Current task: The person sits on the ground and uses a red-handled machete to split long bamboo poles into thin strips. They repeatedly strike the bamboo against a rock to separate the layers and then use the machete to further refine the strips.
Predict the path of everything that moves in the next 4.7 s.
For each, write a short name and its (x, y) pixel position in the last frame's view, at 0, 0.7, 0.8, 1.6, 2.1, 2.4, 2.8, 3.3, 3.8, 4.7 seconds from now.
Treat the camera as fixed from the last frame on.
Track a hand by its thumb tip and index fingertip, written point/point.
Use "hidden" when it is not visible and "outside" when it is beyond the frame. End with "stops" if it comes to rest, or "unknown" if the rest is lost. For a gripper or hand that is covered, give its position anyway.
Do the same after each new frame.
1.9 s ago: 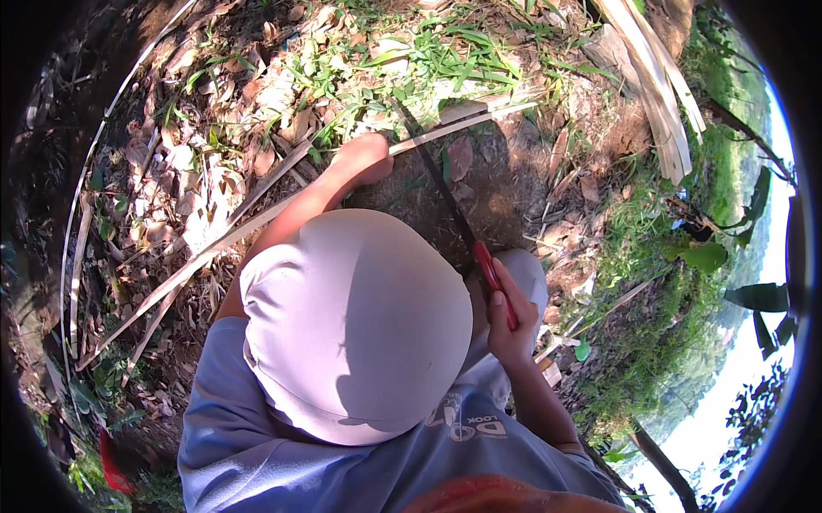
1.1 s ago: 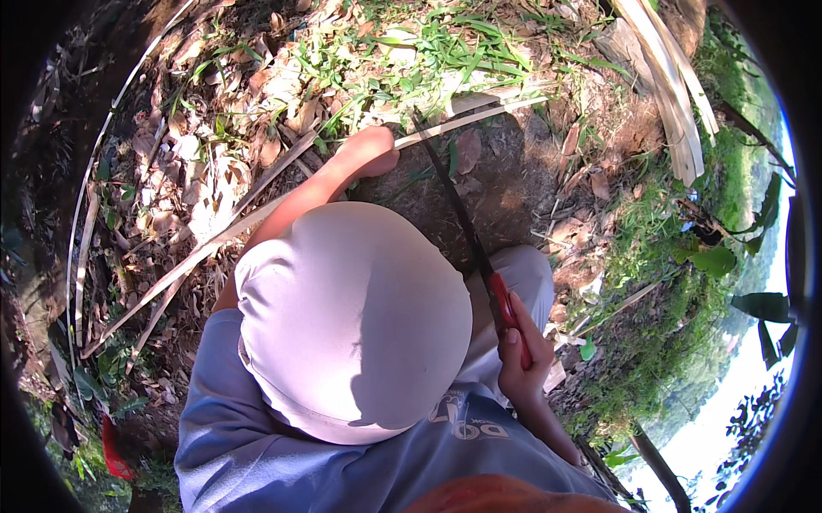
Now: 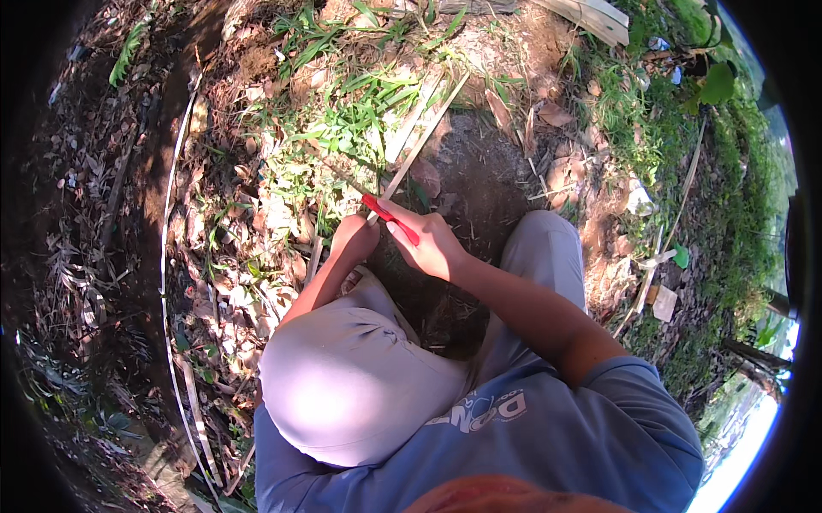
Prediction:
red-handled hand saw: (362, 195) (378, 217) (420, 237) (394, 218) (409, 228) (376, 190) (418, 207) (431, 204) (432, 218) (467, 158)
long bamboo strip: (369, 223) (295, 263) (306, 276) (298, 268) (295, 268) (305, 251) (301, 246) (296, 237) (292, 235) (283, 228)
left hand: (373, 226)/(368, 228) (335, 201)/(326, 212) (345, 212)/(338, 223) (336, 179)/(329, 186) (336, 186)/(330, 194) (346, 181)/(339, 189) (342, 178)/(337, 186) (340, 169)/(331, 185) (342, 179)/(330, 196) (332, 167)/(319, 183)
right hand: (391, 229)/(380, 197) (434, 268)/(415, 231) (480, 292)/(461, 251) (453, 270)/(437, 230) (475, 284)/(460, 242) (422, 231)/(410, 196) (472, 252)/(458, 216) (491, 253)/(476, 215) (494, 271)/(476, 233) (553, 238)/(549, 200)

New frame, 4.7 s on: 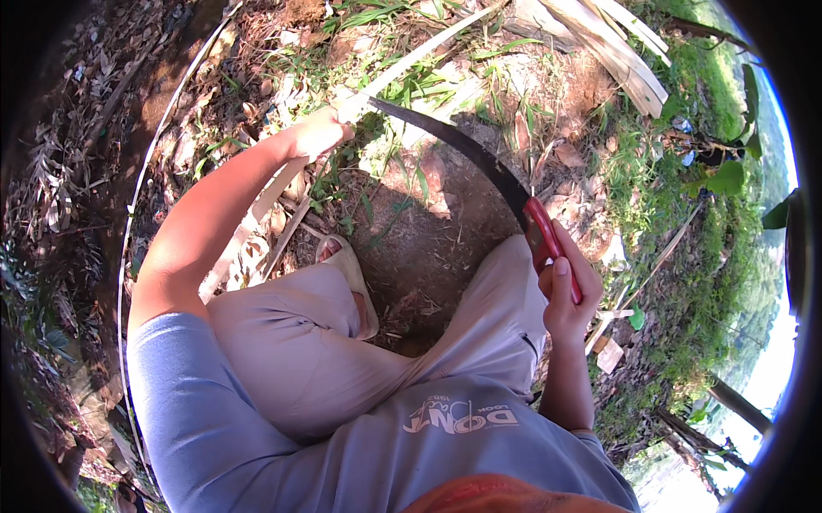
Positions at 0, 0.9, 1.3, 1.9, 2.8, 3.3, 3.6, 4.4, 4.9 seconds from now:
red-handled hand saw: (495, 169) (465, 219) (461, 220) (444, 129) (387, 129) (389, 126) (388, 140) (380, 134) (456, 235)
long bamboo strip: (285, 177) (296, 193) (295, 193) (300, 209) (293, 193) (323, 207) (307, 196) (319, 207) (286, 184)
left hand: (353, 133)/(336, 144) (358, 140)/(343, 148) (362, 139)/(348, 150) (386, 154)/(368, 159) (338, 112)/(330, 109) (387, 164)/(376, 162) (361, 151)/(357, 149) (391, 173)/(379, 176) (335, 128)/(321, 134)
right hand: (549, 265)/(554, 231) (519, 298)/(518, 259) (510, 298)/(509, 261) (513, 227)/(511, 190) (444, 185)/(443, 159) (437, 175)/(434, 146) (436, 191)/(434, 162) (421, 180)/(416, 148) (517, 337)/(522, 293)

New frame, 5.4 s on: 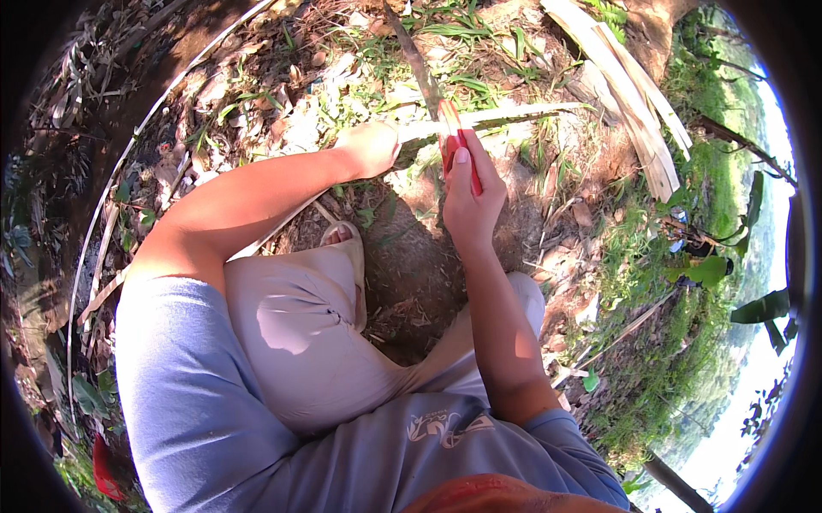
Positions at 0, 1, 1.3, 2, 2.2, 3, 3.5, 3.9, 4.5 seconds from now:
red-handled hand saw: (438, 105) (475, 277) (516, 245) (453, 203) (456, 207) (468, 209) (465, 204) (465, 198) (494, 198)
long bamboo strip: (315, 182) (172, 147) (267, 169) (314, 165) (288, 175) (197, 218) stops
short bamboo strip: hidden (492, 91) (492, 91) (492, 91) (499, 86) (511, 151) (525, 158) (350, 128) (131, 313)
short pale bamboo slat: hidden (490, 143) (490, 143) (490, 143) (490, 143) (490, 143) (505, 140) (350, 171) (164, 321)
left hand: (397, 147)/(383, 141) (356, 32)/(342, 33) (386, 128)/(362, 126) (398, 132)/(387, 123) (461, 135)/(459, 121) (463, 164)/(461, 151) (465, 165)/(461, 154) (296, 192)/(307, 187) (183, 318)/(190, 316)
right hand: (461, 153)/(463, 133) (493, 332)/(499, 309) (554, 333)/(551, 307) (517, 227)/(528, 221) (518, 227)/(531, 217) (519, 225)/(535, 216) (516, 223)/(532, 213) (515, 210)/(529, 206) (519, 205)/(536, 202)

